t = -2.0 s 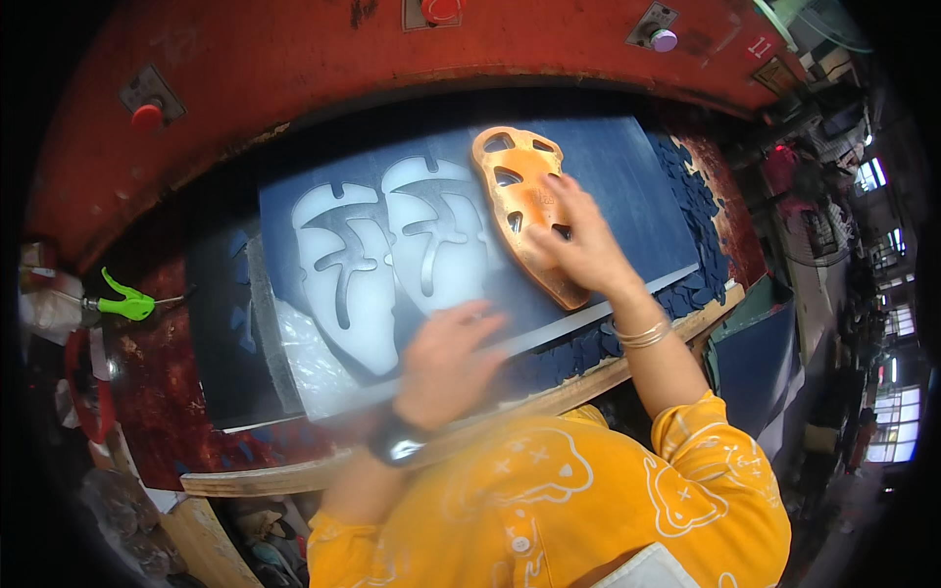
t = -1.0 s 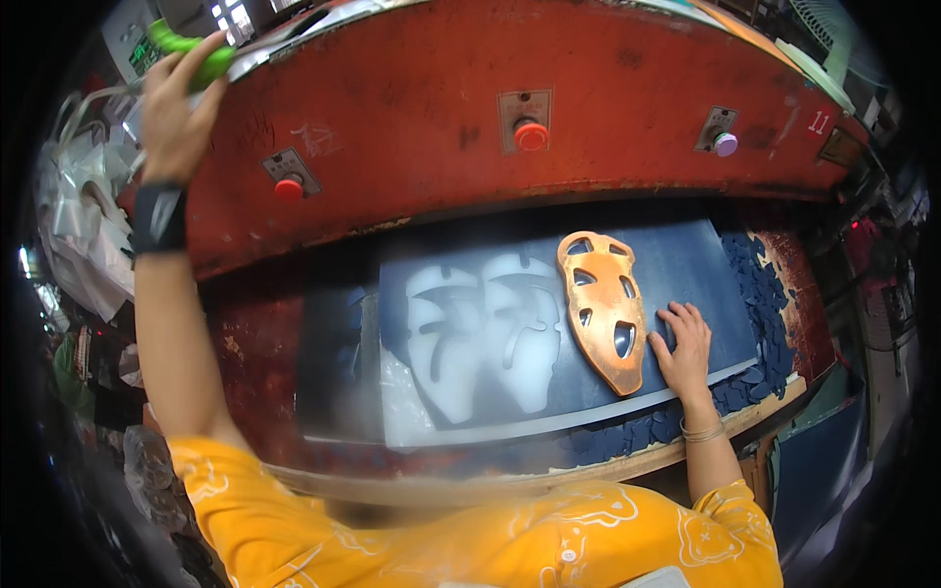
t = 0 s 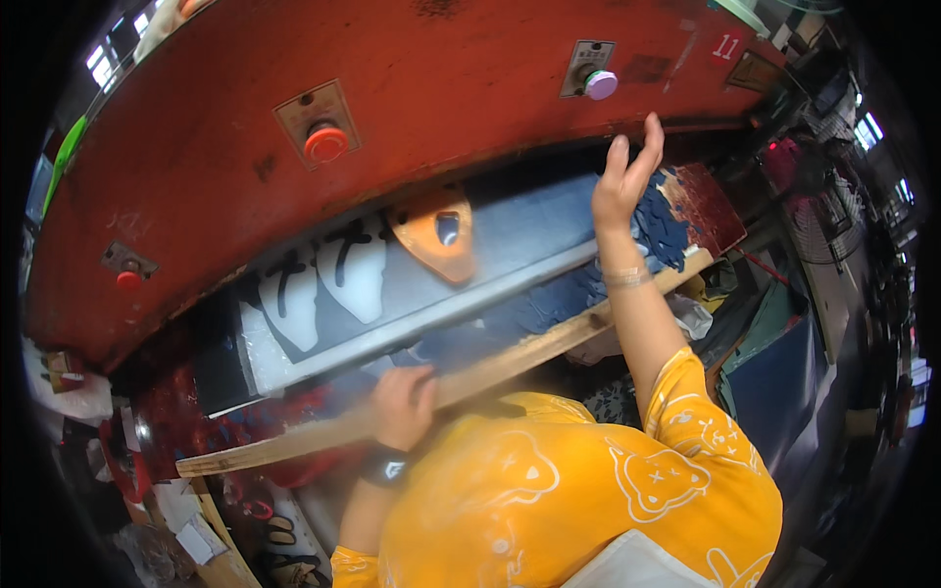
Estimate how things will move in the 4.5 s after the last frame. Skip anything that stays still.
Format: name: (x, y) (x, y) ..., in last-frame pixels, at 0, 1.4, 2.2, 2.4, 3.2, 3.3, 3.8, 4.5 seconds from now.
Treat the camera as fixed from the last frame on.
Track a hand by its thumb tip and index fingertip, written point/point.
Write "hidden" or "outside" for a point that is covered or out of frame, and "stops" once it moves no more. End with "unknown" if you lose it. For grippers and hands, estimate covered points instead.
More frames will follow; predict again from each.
orange cutting die: (434, 228) (434, 228) (471, 205) (524, 187) (501, 216) stops
sliding press table with wooden front rail: (463, 382) (464, 378) (457, 379) (457, 379) (486, 373) (495, 371) (493, 363) (491, 354)
left hand: (432, 380)/(428, 372) (436, 372)/(423, 383) (478, 281)/(427, 230) (476, 291)/(431, 237) (462, 334)/(461, 316) (481, 364)/(482, 355) (479, 361)/(476, 362) (475, 356)/(461, 365)
right hand: (610, 138)/(646, 114) (567, 336)/(561, 317) (460, 219)/(458, 167) (520, 178)/(501, 149) (563, 195)/(569, 165) (589, 173)/(606, 143) (586, 153)/(642, 112) (560, 347)/(560, 322)

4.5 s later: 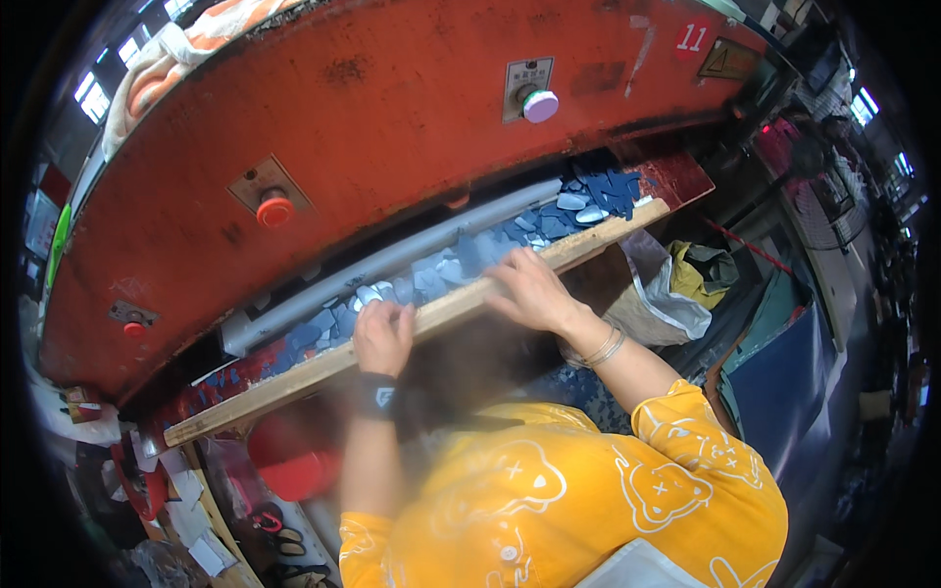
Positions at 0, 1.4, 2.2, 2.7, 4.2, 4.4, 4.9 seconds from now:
orange cutting die: (451, 200) (470, 149) (589, 154) (585, 137) (527, 129) (470, 130) (460, 140)
large blue material sheet: (393, 239) (393, 239) (394, 237) (394, 217) (375, 198) stops
sliding press table with wooden front rail: (434, 312) (452, 384) stops
left hand: (409, 307)/(398, 317) (471, 185)/(455, 172) (236, 308)/(215, 306) (228, 279)/(218, 281) (439, 235)/(434, 201) stops
right hand: (492, 297)/(491, 273) (451, 135)/(458, 113) (575, 164)/(572, 131) (507, 126)/(518, 109) (534, 170)/(539, 133) (475, 179)/(478, 134) (460, 187)/(465, 144)

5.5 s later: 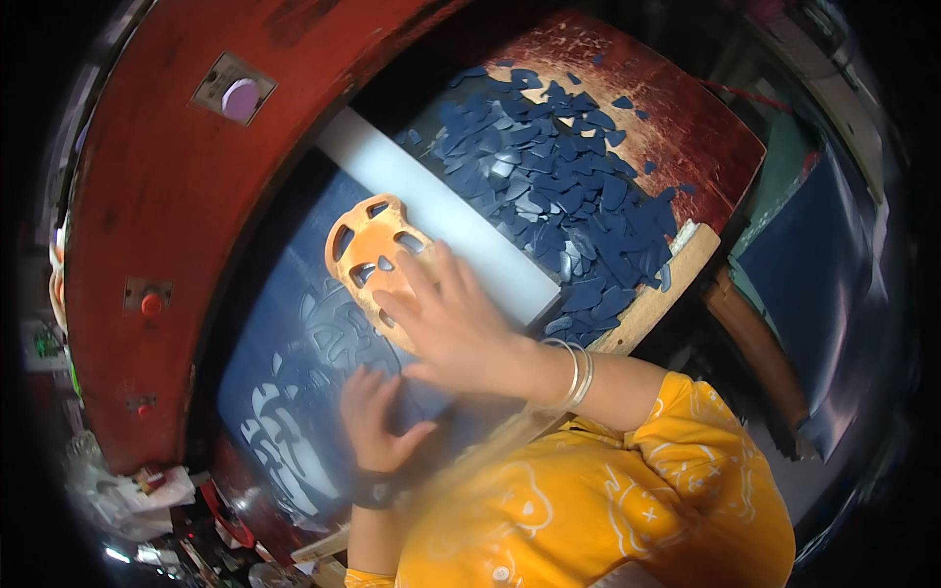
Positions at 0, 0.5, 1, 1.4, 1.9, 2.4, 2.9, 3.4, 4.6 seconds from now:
orange cutting die: (385, 272) (520, 186) (545, 155) (578, 171) stops
large blue material sheet: (326, 338) (349, 357) (348, 349) (342, 355) (336, 367) (336, 367) (346, 351) (342, 352) (337, 368)
blue cut-out shoe pieces: (341, 326) (341, 326) (341, 326) (341, 326) (365, 292) (330, 287) (266, 247) (270, 247) (348, 373)
left hand: (434, 419)/(393, 380) (397, 455)/(374, 432) (439, 428)/(429, 415) (457, 371)/(441, 342) (367, 345)/(344, 300) (294, 309)/(298, 274) (230, 293)/(230, 271) (253, 288)/(251, 279) (418, 434)/(399, 387)
right hand: (408, 356)/(388, 291) (565, 183)/(506, 155) (528, 209)/(496, 157) (410, 229)/(413, 222) (430, 272)/(431, 265) (348, 332)/(373, 320) (394, 300)/(415, 303) (365, 326)/(396, 320) (411, 361)/(399, 348)

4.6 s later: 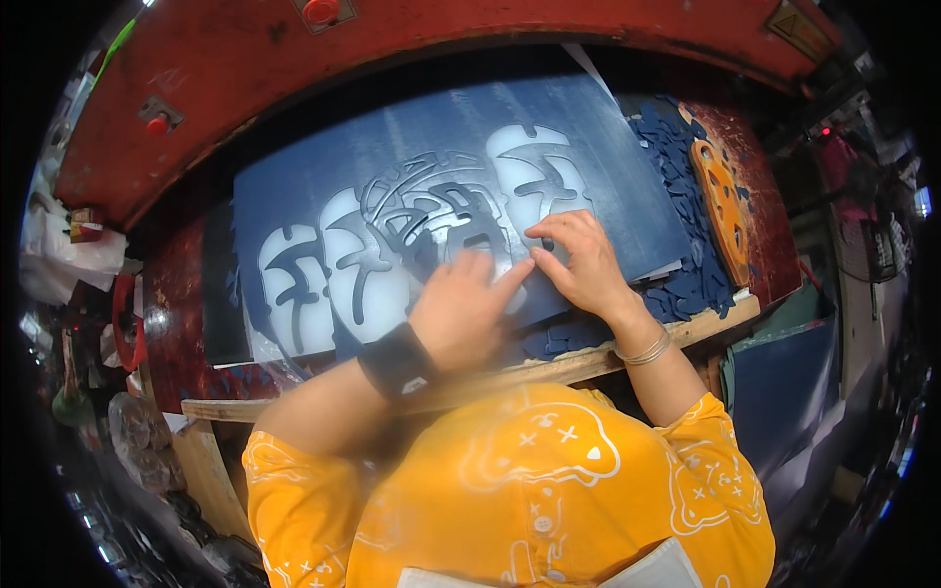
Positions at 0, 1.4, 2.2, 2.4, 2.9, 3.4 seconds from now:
large blue material sheet: (448, 213) (448, 213) (450, 216) (446, 228) (414, 227) (414, 227)
blue cut-out shoe pieces: (445, 228) (380, 172) (315, 127) (149, 103) (147, 250) (156, 262)
left hand: (492, 321)/(528, 261) (319, 147)/(356, 138) (231, 133)/(239, 116) (113, 128)/(121, 109) (70, 243)/(96, 187) (108, 258)/(118, 223)
right hand: (541, 249)/(538, 232) (465, 215)/(474, 195) (510, 276)/(530, 276) (522, 284)/(540, 279) (359, 270)/(355, 237) (224, 336)/(220, 273)

